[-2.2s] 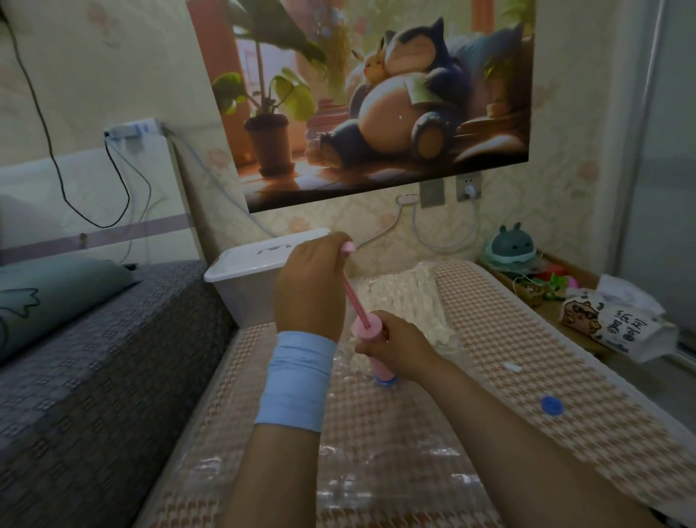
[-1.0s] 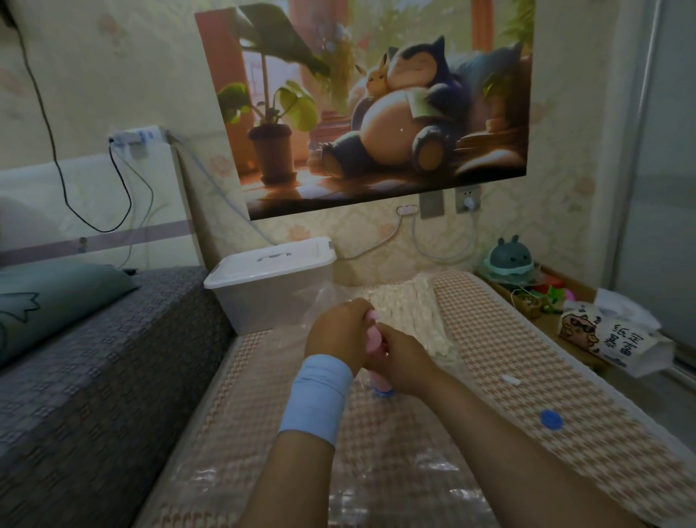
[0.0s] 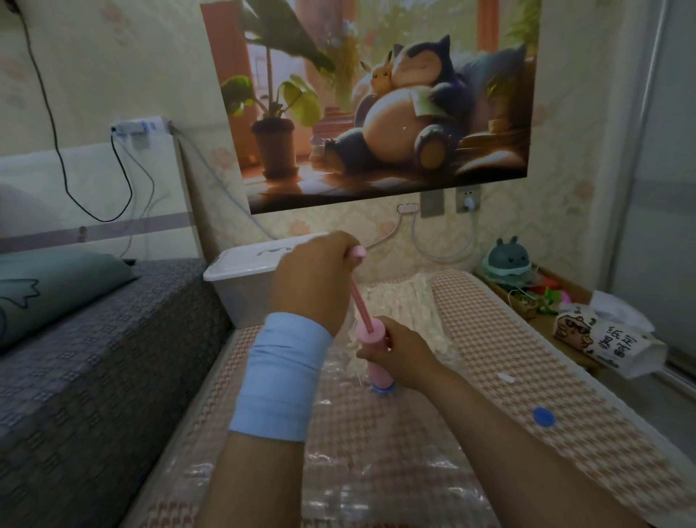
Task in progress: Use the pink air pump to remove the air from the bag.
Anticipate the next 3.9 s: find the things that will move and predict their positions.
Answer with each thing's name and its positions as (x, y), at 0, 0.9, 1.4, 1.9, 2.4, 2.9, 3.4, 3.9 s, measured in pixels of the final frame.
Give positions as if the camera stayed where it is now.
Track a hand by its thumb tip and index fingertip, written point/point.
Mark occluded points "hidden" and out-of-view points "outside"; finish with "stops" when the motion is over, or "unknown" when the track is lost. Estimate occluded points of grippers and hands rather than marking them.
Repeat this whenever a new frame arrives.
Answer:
pink air pump: (375, 353) (390, 355) (391, 355) (392, 355) (396, 353) (396, 350) (397, 354) (402, 355)
left hand: (357, 242)/(354, 248) (380, 361)/(387, 321) (408, 349)/(401, 336) (410, 348)/(407, 334) (415, 357)/(403, 326) (414, 352)/(404, 325) (407, 349)/(408, 336) (418, 354)/(408, 325)
right hand: (356, 351)/(361, 327) (383, 329)/(392, 320) (384, 300)/(385, 304) (393, 328)/(381, 323) (399, 251)/(385, 245) (394, 283)/(385, 289) (397, 336)/(389, 333) (402, 248)/(392, 248)

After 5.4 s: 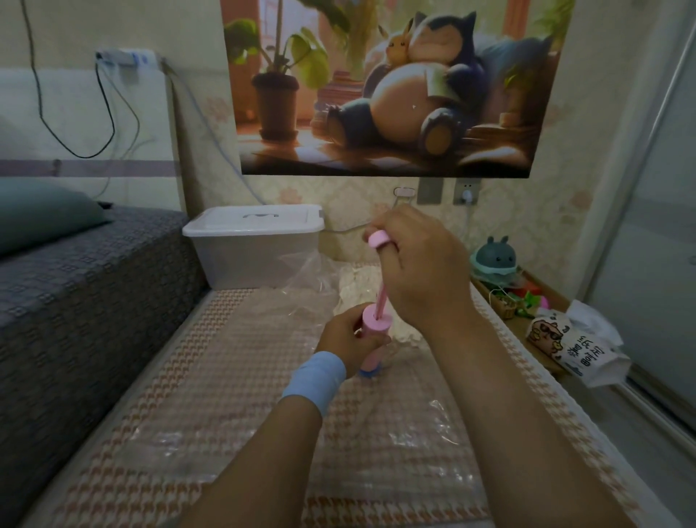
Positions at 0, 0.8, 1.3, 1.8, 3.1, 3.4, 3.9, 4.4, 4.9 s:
pink air pump: (374, 335) (374, 338) (367, 335) (373, 334) (384, 341) (381, 339) (385, 342) (378, 340) (386, 343)
left hand: (386, 340)/(381, 311) (390, 345)/(383, 313) (382, 337)/(384, 321) (383, 336)/(388, 327) (397, 347)/(393, 312) (396, 344)/(399, 332) (398, 348)/(392, 314) (393, 340)/(392, 329) (400, 349)/(395, 318)
right hand: (388, 229)/(373, 229) (387, 234)/(372, 231) (371, 278)/(365, 283) (372, 308)/(369, 306) (406, 237)/(395, 242) (388, 315)/(372, 301) (411, 234)/(395, 237) (381, 312)/(379, 314) (402, 252)/(389, 254)

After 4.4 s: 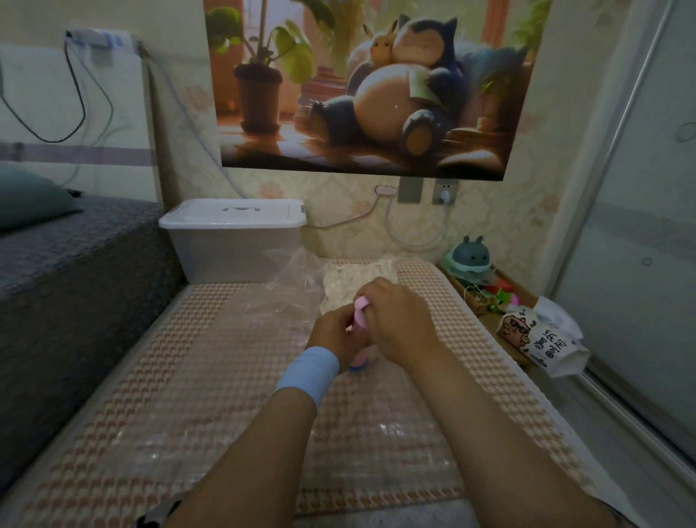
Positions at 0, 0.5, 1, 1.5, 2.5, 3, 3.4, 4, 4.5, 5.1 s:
left hand: (374, 333)/(373, 322) (380, 341)/(376, 311) (378, 338)/(374, 310) (376, 341)/(377, 320) (383, 329)/(363, 305) (380, 332)/(369, 305) (379, 338)/(374, 311) (386, 341)/(374, 304) (383, 342)/(378, 301) (376, 334)/(374, 305)
right hand: (363, 305)/(361, 307) (385, 247)/(372, 249) (375, 268)/(367, 268) (372, 311)/(360, 306) (353, 337)/(376, 293) (363, 348)/(371, 310) (363, 349)/(375, 305) (351, 345)/(364, 310) (357, 345)/(369, 320) (364, 346)/(354, 315)

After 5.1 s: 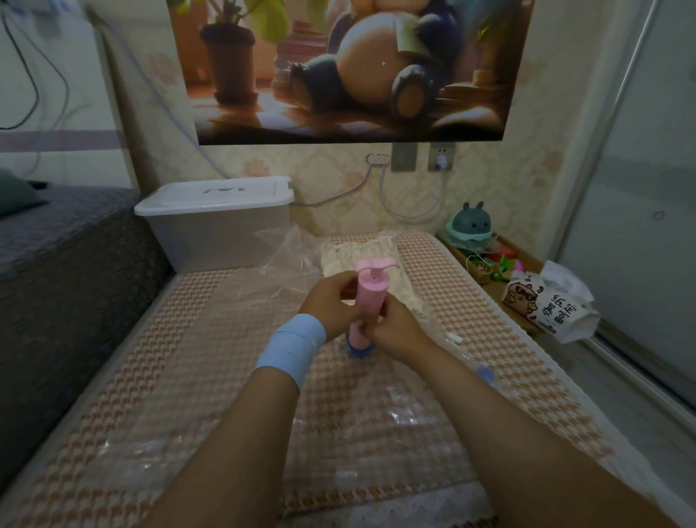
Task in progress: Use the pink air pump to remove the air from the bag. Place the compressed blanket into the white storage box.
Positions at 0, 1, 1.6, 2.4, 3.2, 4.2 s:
pink air pump: (368, 305) (457, 276) (447, 310) (454, 309) stops
clear vacuum bag with cream blanket: (332, 360) (357, 306) (367, 307) (376, 324) (370, 330) (339, 341)
blue valve cap: (485, 373) (485, 373) (485, 373) (485, 373) (484, 347) (369, 344)
left hand: (375, 313)/(371, 282) (438, 285)/(435, 264) (430, 319)/(419, 287) (472, 341)/(470, 318) (448, 369)/(450, 358) (355, 350)/(353, 316)
right hand: (363, 326)/(350, 294) (456, 267)/(465, 262) (456, 297)/(464, 291) (503, 348)/(488, 337) (475, 356)/(469, 343) (371, 342)/(369, 333)

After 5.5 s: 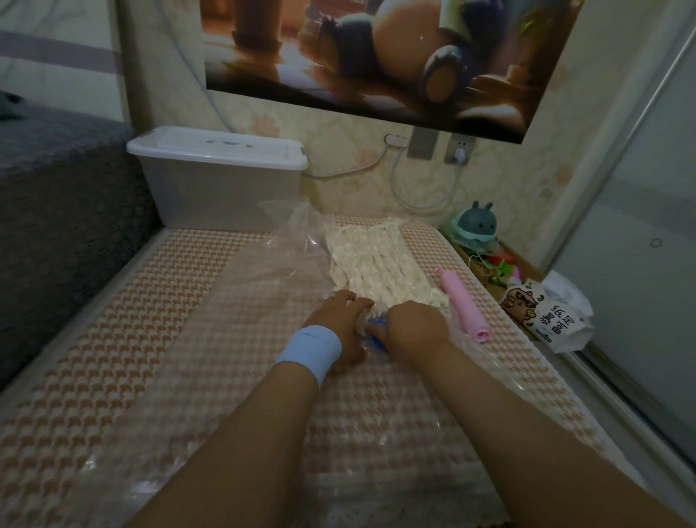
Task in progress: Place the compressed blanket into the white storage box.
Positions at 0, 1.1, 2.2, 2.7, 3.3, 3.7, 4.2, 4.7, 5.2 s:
clear vacuum bag with cream blanket: (353, 324) (355, 323) (353, 316) (363, 325) (371, 335) (375, 296) (348, 275) (339, 266) (340, 261)
blue valve cap: (377, 331) (379, 331) (379, 331) (389, 339) stops
left hand: (364, 353)/(371, 298) (362, 354)/(370, 299) (353, 356)/(364, 301) (367, 355)/(365, 319) (387, 469)/(387, 405) (347, 269)/(361, 271) (333, 229)/(334, 211) (369, 351)/(379, 283) (358, 335)/(373, 270)
right hand: (370, 322)/(393, 325) (374, 325)/(391, 329) (383, 326)/(384, 323) (391, 376)/(393, 337) (441, 426)/(433, 409) (513, 284)/(496, 266) (410, 313)/(395, 264) (398, 296)/(397, 261) (398, 311)/(392, 280)

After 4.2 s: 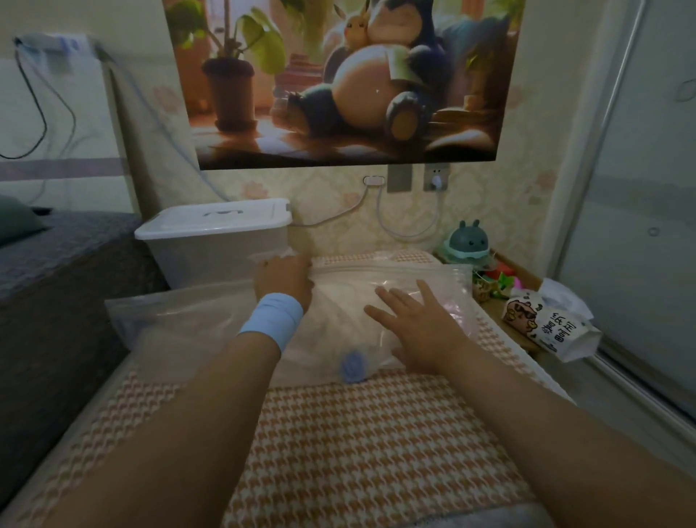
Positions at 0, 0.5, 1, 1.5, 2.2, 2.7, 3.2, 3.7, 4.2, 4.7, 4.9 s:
clear vacuum bag with cream blanket: (326, 319) (321, 310) (323, 305) (300, 341) (308, 336) (319, 336) (326, 328) (329, 327) (337, 319) (296, 321) (296, 328)
left hand: (305, 280)/(305, 263) (358, 388)/(362, 320) (346, 373)/(354, 309) (363, 385)/(357, 332) (262, 342)/(250, 322) (284, 371)/(277, 337) (364, 342)/(345, 323) (361, 334)/(350, 325) (333, 286)/(346, 305) (281, 407)/(278, 381) (260, 433)/(271, 385)
right hand: (387, 347)/(366, 302) (378, 331)/(374, 298) (384, 344)/(374, 315) (389, 380)/(378, 357) (329, 352)/(350, 332) (326, 353)/(323, 324) (384, 319)/(392, 331) (387, 315)/(388, 342) (355, 290)/(398, 266) (301, 324)/(334, 277) (297, 339)/(317, 292)

